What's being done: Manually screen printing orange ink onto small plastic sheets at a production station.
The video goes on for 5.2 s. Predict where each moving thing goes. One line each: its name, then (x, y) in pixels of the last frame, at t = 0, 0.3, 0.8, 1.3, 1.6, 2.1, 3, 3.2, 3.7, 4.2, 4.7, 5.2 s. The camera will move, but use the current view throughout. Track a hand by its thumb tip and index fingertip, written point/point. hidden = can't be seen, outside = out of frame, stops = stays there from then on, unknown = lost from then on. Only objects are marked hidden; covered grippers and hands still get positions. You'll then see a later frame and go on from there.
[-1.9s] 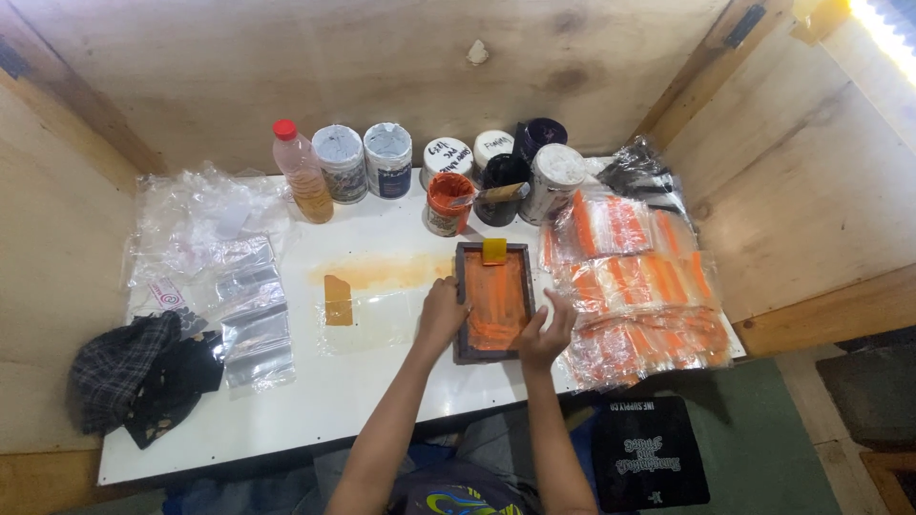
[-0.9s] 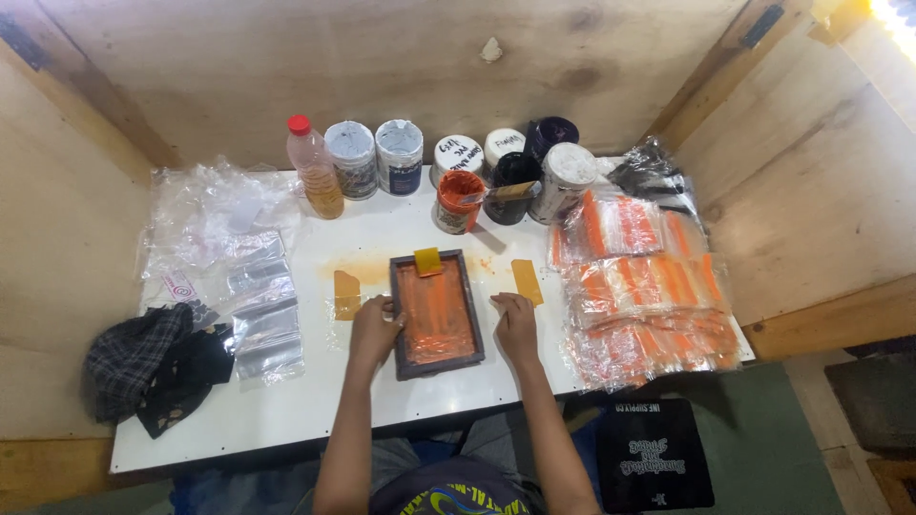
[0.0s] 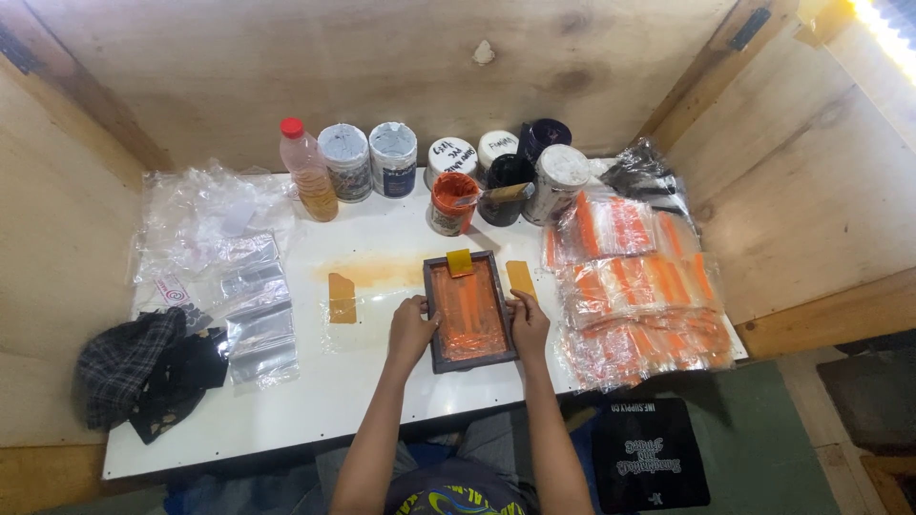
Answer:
small yellow squeegee: (459, 263) (459, 263) (459, 263) (459, 263) (459, 262) (462, 278) (471, 339) (470, 329) (463, 276) (460, 271) (458, 304) (465, 307)
left hand: (439, 314)/(425, 301) (439, 313)/(426, 300) (439, 311)/(428, 296) (427, 339)/(432, 304) (427, 342)/(430, 303) (426, 339)/(430, 307) (431, 341)/(433, 303) (426, 335)/(432, 304) (425, 331)/(435, 303) (425, 325)/(433, 297) (422, 325)/(429, 298) (421, 331)/(429, 300)
right hand: (522, 303)/(511, 292) (526, 305)/(517, 290) (527, 303)/(518, 290) (494, 268)/(485, 254) (474, 255)/(456, 240) (476, 279)/(463, 276) (483, 347)/(474, 338) (477, 342)/(472, 328) (477, 283)/(467, 276) (466, 284)/(459, 272) (464, 317)/(456, 305) (473, 316)/(469, 310)

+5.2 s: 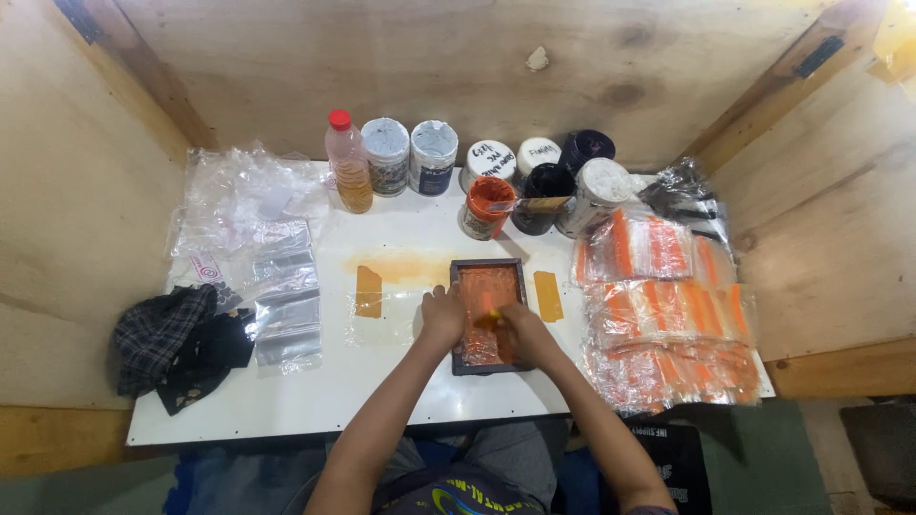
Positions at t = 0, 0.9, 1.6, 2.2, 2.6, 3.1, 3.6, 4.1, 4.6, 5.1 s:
small yellow squeegee: (492, 316) (482, 320) (494, 275) (496, 324) (498, 306) (480, 287) (489, 342) (491, 278) (491, 321) (493, 298)
left hand: (445, 335)/(456, 304) (450, 326)/(458, 305) (451, 329)/(460, 304) (450, 334)/(459, 307) (452, 333)/(459, 305) (460, 324)/(466, 293) (450, 346)/(455, 318) (448, 355)/(449, 316) (454, 350)/(457, 326) (448, 346)/(450, 317)
right hand: (499, 325)/(495, 318) (489, 329)/(477, 323) (501, 281)/(491, 269) (507, 337)/(497, 325) (507, 318)/(498, 303) (479, 295)/(478, 286) (497, 353)/(490, 342) (497, 284)/(490, 276) (501, 332)/(492, 321) (497, 305)/(491, 297)

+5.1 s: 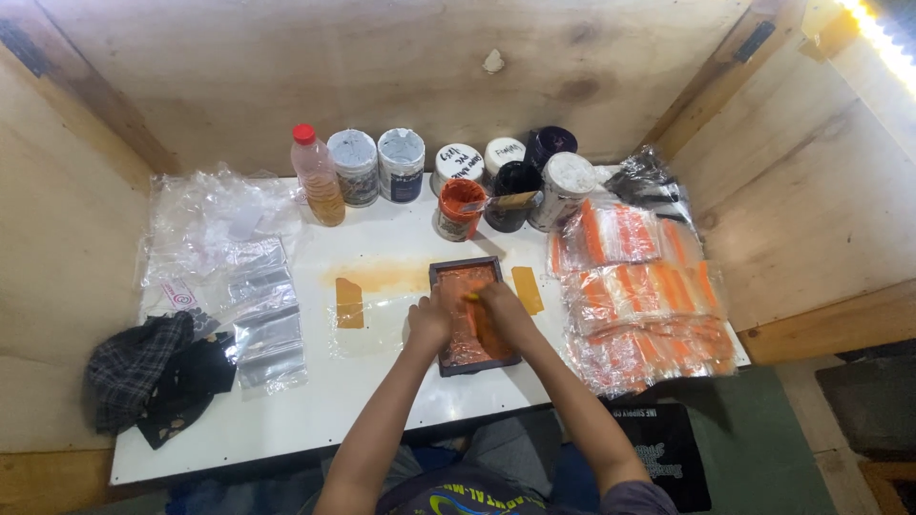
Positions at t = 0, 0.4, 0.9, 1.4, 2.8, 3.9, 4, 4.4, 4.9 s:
small yellow squeegee: (474, 298) (463, 279) (470, 325) (476, 282) (474, 282) (468, 280) (460, 277) (462, 311) (477, 314)
right hand: (478, 304)/(472, 297) (469, 280)/(461, 275) (481, 335)/(469, 325) (483, 284)/(475, 277) (483, 291)/(475, 281) (467, 286)/(468, 276) (457, 281)/(457, 272) (470, 320)/(462, 308) (480, 316)/(476, 311)

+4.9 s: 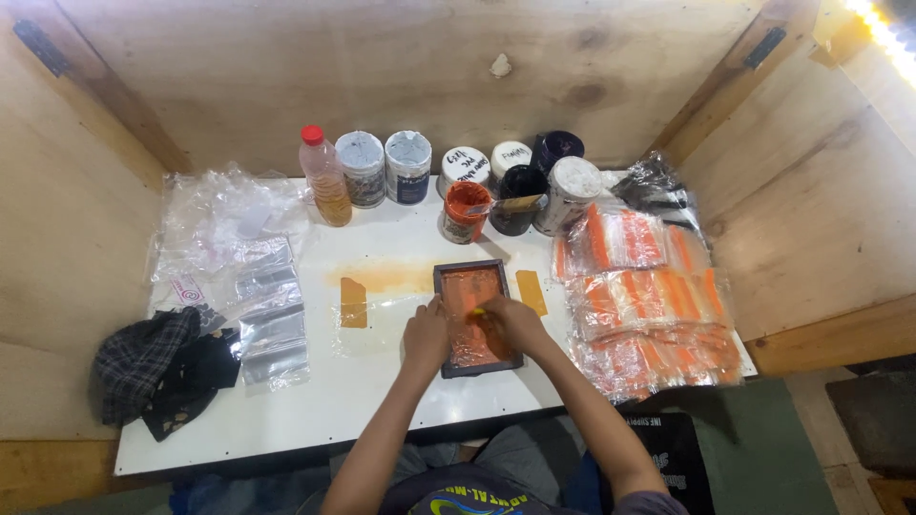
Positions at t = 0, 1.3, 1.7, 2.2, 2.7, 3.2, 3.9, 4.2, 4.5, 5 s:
small yellow squeegee: (479, 313) (478, 287) (466, 280) (474, 332) (481, 273) (484, 315) (473, 275) (473, 293) (478, 333) (462, 280)
right hand: (482, 315)/(478, 310) (487, 288)/(480, 286) (474, 282)/(466, 276) (485, 338)/(474, 331) (486, 277)/(479, 272) (492, 328)/(485, 312) (475, 280)/(464, 271) (477, 302)/(471, 293) (491, 344)/(476, 332) (466, 283)/(457, 279)

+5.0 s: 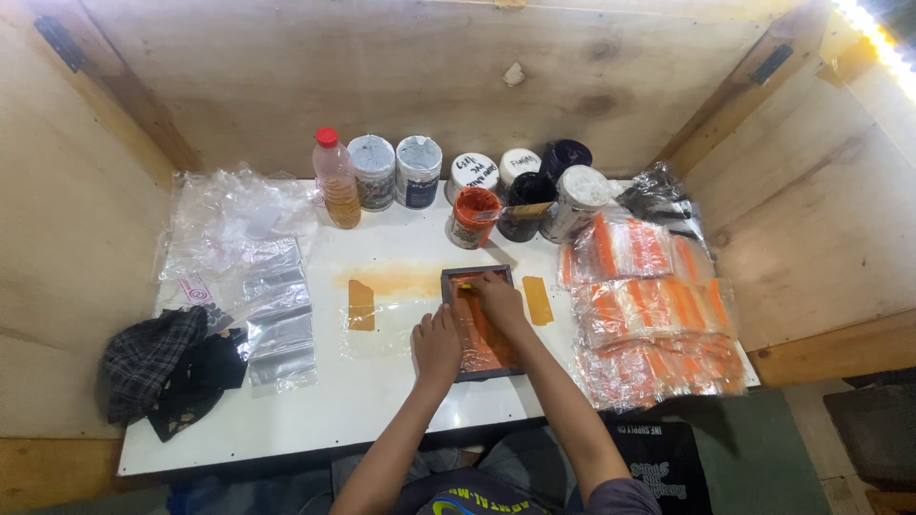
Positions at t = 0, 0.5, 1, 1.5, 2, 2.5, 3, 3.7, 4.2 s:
small yellow squeegee: (469, 286) (473, 323) (487, 327) (489, 299) (489, 343) (480, 279) (480, 333) (468, 282) (478, 334)
right hand: (473, 289)/(464, 285) (487, 329)/(471, 322) (491, 339)/(480, 324) (491, 314)/(487, 299) (495, 349)/(484, 343) (482, 282)/(476, 277) (494, 344)/(479, 333) (475, 285)/(463, 278) (491, 342)/(476, 335)

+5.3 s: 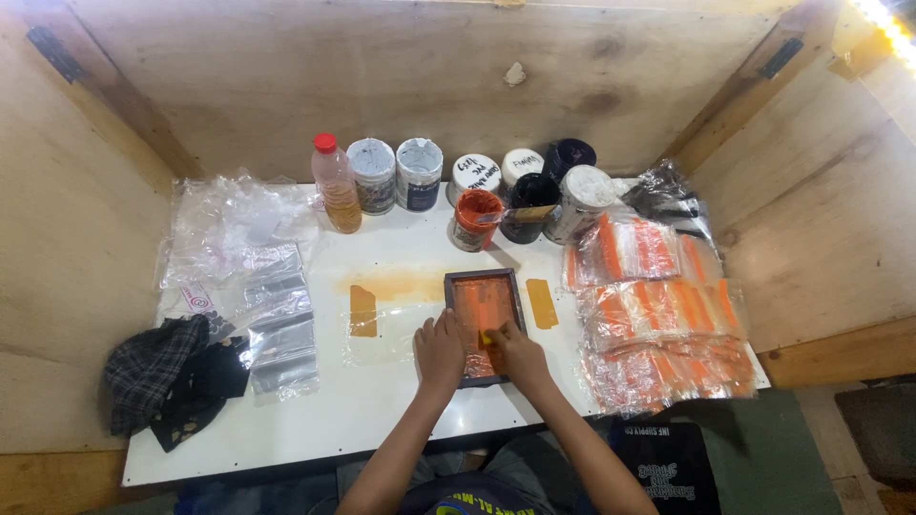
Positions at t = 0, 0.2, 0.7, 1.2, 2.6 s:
small yellow squeegee: (490, 338) (493, 354) (474, 286) (475, 316) (490, 332)
left hand: (453, 331)/(451, 314) (454, 331)/(452, 313) (451, 352)/(450, 315) (442, 352)/(450, 315) (444, 349)/(448, 323)
right hand: (495, 349)/(485, 335) (502, 361)/(490, 350) (476, 287)/(469, 284) (486, 324)/(474, 316) (502, 341)/(489, 326)

